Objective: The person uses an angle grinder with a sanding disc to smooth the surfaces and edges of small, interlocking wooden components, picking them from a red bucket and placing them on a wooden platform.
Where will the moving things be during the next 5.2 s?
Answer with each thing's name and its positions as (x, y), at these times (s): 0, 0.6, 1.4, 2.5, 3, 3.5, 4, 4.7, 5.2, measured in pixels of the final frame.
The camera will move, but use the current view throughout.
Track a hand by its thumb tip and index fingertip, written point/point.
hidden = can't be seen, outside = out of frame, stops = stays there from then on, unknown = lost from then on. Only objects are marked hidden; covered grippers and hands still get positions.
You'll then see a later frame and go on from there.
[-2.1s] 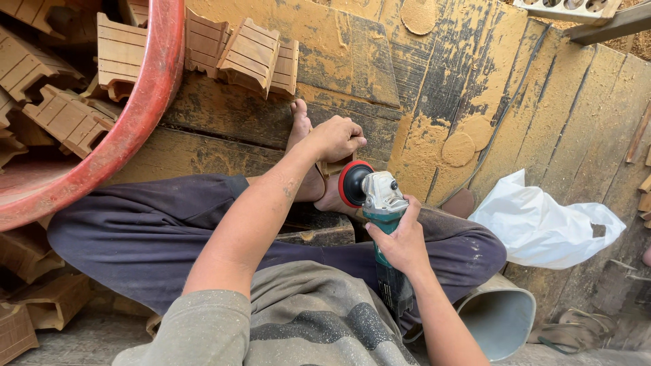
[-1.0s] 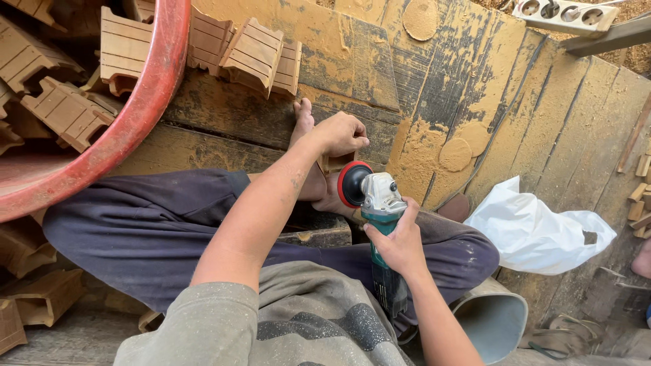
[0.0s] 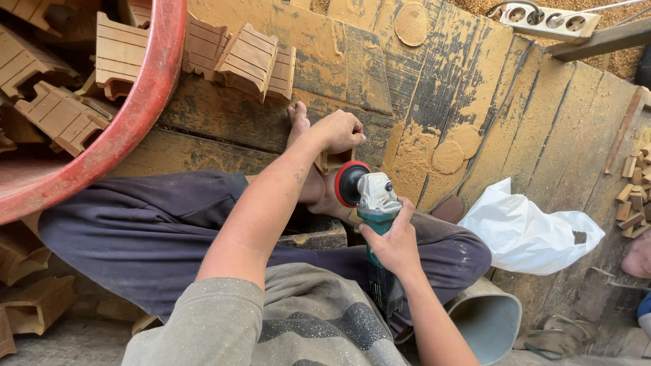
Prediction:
teal angle grinder with red sanding disc: (378, 221) (380, 225) (387, 225) (387, 225) (383, 225) (385, 225) (399, 238) (405, 243) (395, 238)
left hand: (362, 136)/(358, 143) (362, 138)/(358, 144) (361, 145)/(357, 149) (361, 149)/(357, 152) (362, 149)/(358, 153) (363, 151)/(358, 153) (350, 168)/(354, 158) (349, 151)/(348, 149) (355, 142)/(352, 145)
right hand: (361, 225)/(397, 199) (364, 229)/(399, 202) (371, 229)/(405, 205) (370, 230)/(405, 204) (368, 231)/(402, 205) (369, 231)/(404, 206) (385, 240)/(422, 219) (390, 244)/(426, 222) (379, 242)/(413, 216)

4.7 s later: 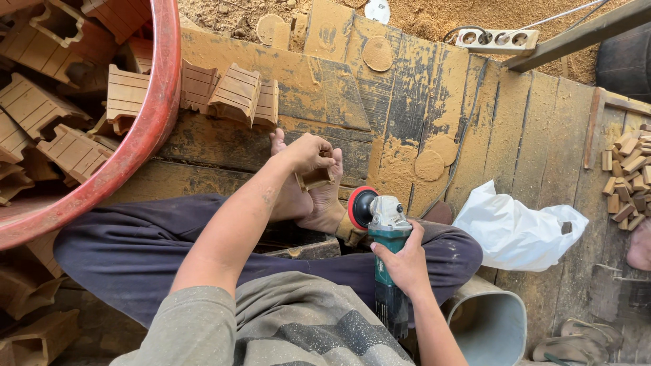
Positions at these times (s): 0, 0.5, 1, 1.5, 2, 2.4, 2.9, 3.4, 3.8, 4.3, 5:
teal angle grinder with red sanding disc: (390, 241) (379, 237) (373, 236) (370, 235) (368, 231) (357, 229) (356, 231) (369, 231) (359, 227) stops
small hollow wooden component: (314, 173) (314, 168) (320, 170) (322, 173) (325, 172) stops
left hand: (331, 164)/(330, 163) (335, 155)/(333, 158) (338, 150)/(336, 155) (341, 152)/(337, 158) (344, 150)/(339, 157) stops
right hand: (374, 242)/(408, 221) (363, 241)/(395, 216) (357, 242)/(388, 213) (353, 243)/(383, 212) (351, 239)/(382, 207) (340, 238)/(370, 203) (339, 238)/(369, 207) (352, 237)/(384, 210) (341, 235)/(372, 205) stops

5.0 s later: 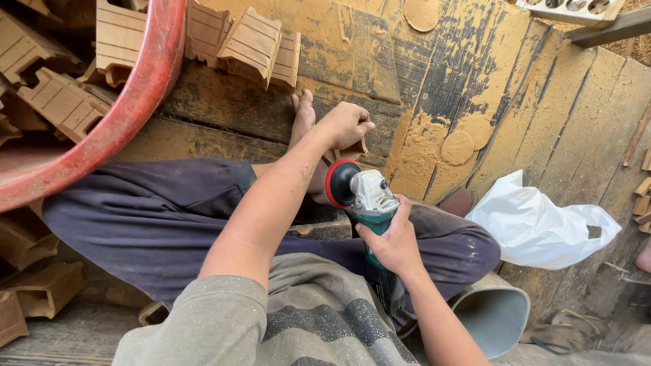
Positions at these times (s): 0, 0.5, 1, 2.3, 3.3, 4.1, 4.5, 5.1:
teal angle grinder with red sanding disc: (375, 219) (386, 227) (378, 221) (386, 225) (385, 223) (379, 223) stops
right hand: (357, 226)/(392, 197) (367, 234)/(403, 208) (359, 227)/(395, 199) (366, 229)/(404, 202) (366, 230)/(404, 201) (361, 229)/(396, 202) stops

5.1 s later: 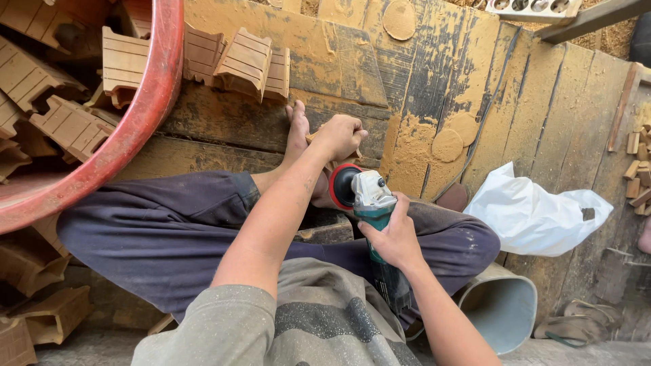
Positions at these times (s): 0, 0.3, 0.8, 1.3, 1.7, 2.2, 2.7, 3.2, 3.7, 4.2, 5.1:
teal angle grinder with red sanding disc: (375, 218) (393, 223) (407, 237) (400, 233) (391, 228) (385, 210) (377, 207) (384, 207) (378, 209) (388, 209) (386, 210)
small hollow wooden component: (337, 153) (339, 159) (337, 136) (321, 147) (322, 155) (327, 155) stops
left hand: (363, 133)/(360, 140) (360, 141)/(356, 142) (328, 132)/(347, 107) (311, 156)/(303, 136) (341, 143)/(343, 131) (344, 138)/(341, 140) (349, 138)/(345, 142) (351, 139)/(344, 143) stops
right hand: (361, 225)/(392, 196) (376, 228)/(411, 202) (393, 242)/(428, 219) (384, 239)/(418, 212) (375, 234)/(407, 205) (369, 218)/(402, 187) (359, 215)/(392, 183) (369, 214)/(402, 186) (362, 213)/(395, 185) (372, 213)/(406, 187) (369, 213)/(403, 186)

